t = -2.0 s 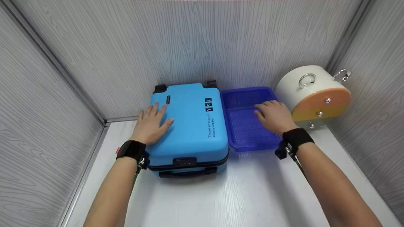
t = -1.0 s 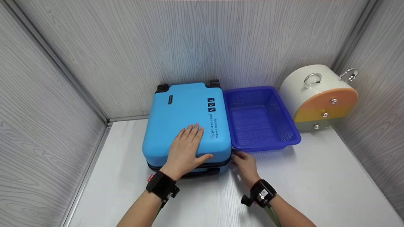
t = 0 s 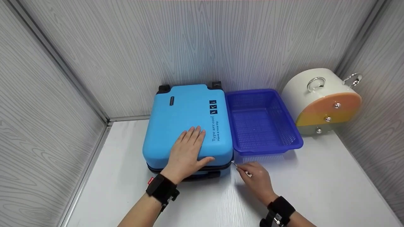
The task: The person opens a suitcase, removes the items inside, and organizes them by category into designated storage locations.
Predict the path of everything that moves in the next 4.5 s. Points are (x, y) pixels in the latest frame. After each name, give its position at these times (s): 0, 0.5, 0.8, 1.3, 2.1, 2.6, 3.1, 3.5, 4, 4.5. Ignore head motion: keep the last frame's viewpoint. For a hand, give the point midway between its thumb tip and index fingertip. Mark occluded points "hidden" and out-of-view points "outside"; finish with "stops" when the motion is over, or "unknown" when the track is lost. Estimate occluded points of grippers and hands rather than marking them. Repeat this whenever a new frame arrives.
left hand: (207, 141) (190, 142) (170, 143) unknown
right hand: (235, 165) (235, 167) (234, 166) (230, 170) (209, 176) (197, 176) (224, 142) (201, 144) stops

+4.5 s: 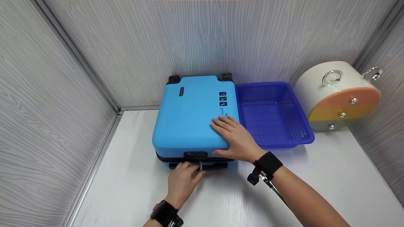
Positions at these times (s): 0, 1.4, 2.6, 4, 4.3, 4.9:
light blue hard-shell suitcase: (197, 121) (197, 121) (196, 121) (197, 123) (193, 126) (186, 130)
left hand: (199, 166) (168, 166) (148, 134) (173, 137) (173, 144) (171, 152)

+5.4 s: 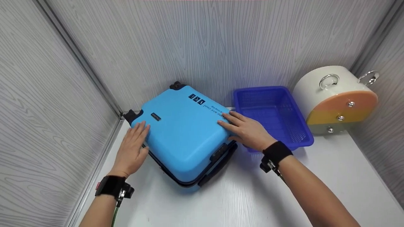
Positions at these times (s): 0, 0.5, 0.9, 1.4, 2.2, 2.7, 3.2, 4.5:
light blue hard-shell suitcase: (184, 134) (182, 130) (183, 129) (183, 126) (188, 120) stops
left hand: (146, 133) (146, 132) (147, 133) (151, 132) (162, 131) (167, 134) (199, 154) (188, 153)
right hand: (221, 128) (224, 114) (201, 129) (196, 142) (217, 124) (215, 125) unknown

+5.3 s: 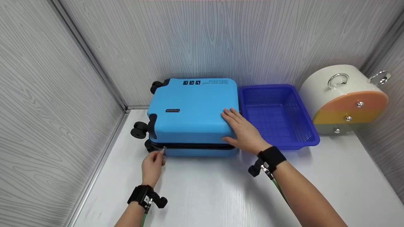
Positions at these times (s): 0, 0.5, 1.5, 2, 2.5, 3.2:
left hand: (161, 149) (147, 144) (123, 131) (168, 118) (171, 121) (173, 125)

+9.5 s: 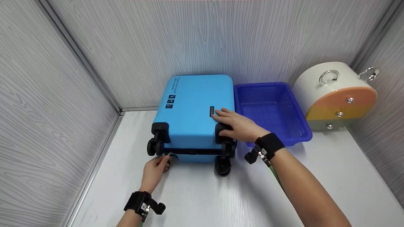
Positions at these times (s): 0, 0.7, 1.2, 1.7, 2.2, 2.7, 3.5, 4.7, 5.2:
light blue hard-shell suitcase: (194, 117) (194, 117) (195, 117) (195, 117) (195, 117) (195, 117) (195, 117) (191, 112) (189, 111)
left hand: (167, 154) (149, 145) (150, 133) (151, 132) (148, 115) (182, 123) unknown

